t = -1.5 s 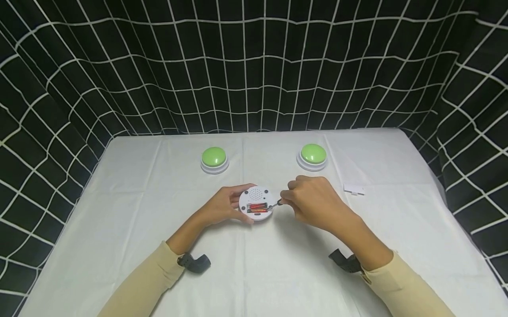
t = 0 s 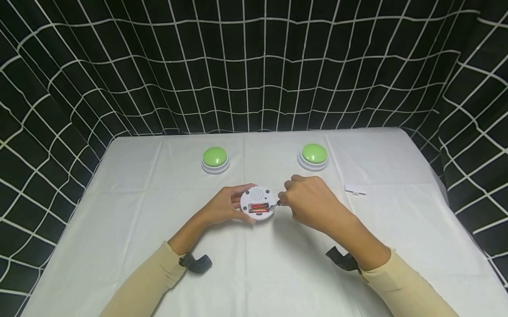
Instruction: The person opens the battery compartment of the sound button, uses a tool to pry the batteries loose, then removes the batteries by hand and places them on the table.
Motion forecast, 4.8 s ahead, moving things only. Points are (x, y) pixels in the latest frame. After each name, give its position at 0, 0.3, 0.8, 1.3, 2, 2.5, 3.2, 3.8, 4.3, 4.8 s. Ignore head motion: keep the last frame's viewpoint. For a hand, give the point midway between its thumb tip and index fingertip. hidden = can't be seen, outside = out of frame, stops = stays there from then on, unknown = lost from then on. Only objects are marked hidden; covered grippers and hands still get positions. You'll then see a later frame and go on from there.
yellow-handled screwdriver: (282, 203) (285, 202) (286, 203) (287, 203) (289, 203) (289, 210) (268, 233) (266, 239) stops
right hand: (296, 199) (296, 199) (299, 201) (299, 202) (300, 201) (293, 209) (277, 230) (277, 234) (282, 235) (285, 232)

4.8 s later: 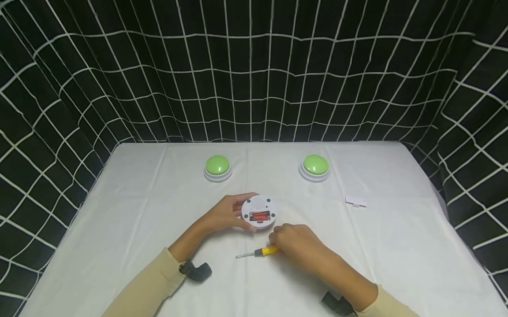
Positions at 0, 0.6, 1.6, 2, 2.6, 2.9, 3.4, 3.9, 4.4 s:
red battery: (261, 214) (261, 214) (261, 214) (261, 214) (261, 214) (262, 214) (266, 212) (285, 200) (301, 190)
right hand: (286, 241) (285, 243) (281, 206) (279, 207) (278, 209) (277, 209) (283, 206) (300, 196) (315, 187)

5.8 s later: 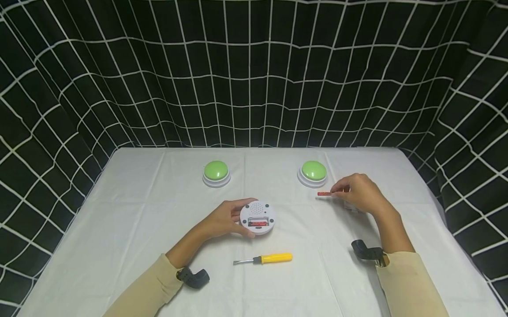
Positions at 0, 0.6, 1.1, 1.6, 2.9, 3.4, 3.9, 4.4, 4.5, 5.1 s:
right hand: (336, 191) (333, 195) (334, 197) (334, 198) (321, 187) (303, 190) (281, 208) (274, 219) stops

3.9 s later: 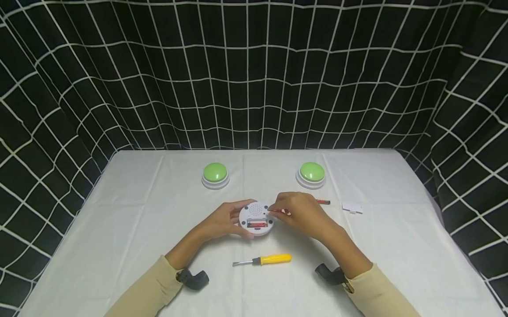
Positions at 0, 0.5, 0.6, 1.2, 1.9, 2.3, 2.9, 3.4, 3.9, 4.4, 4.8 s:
red-orange battery: (256, 225) (257, 225) (256, 225) (256, 225) (256, 224) (256, 224) (258, 223) (273, 215) (294, 219) (313, 220) (321, 218)
right hand: (280, 209) (273, 220) (273, 220) (273, 219) (272, 220) (273, 219) (275, 218) (288, 211) (308, 216) (325, 216) (333, 214)

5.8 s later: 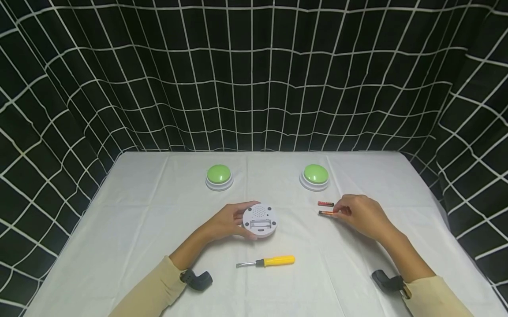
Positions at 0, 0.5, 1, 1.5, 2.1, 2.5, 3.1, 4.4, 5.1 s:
round sound button with white base: (260, 220) (260, 221) (260, 220) (260, 220) (260, 221) (260, 221) (261, 217) (266, 177) (265, 177)
left hand: (269, 214) (269, 213) (269, 214) (269, 214) (269, 214) (269, 214) (267, 211) (273, 175) (272, 174)
right hand: (338, 209) (338, 208) (339, 210) (330, 207) (315, 211) (294, 209) (281, 213) (285, 177) (285, 177)

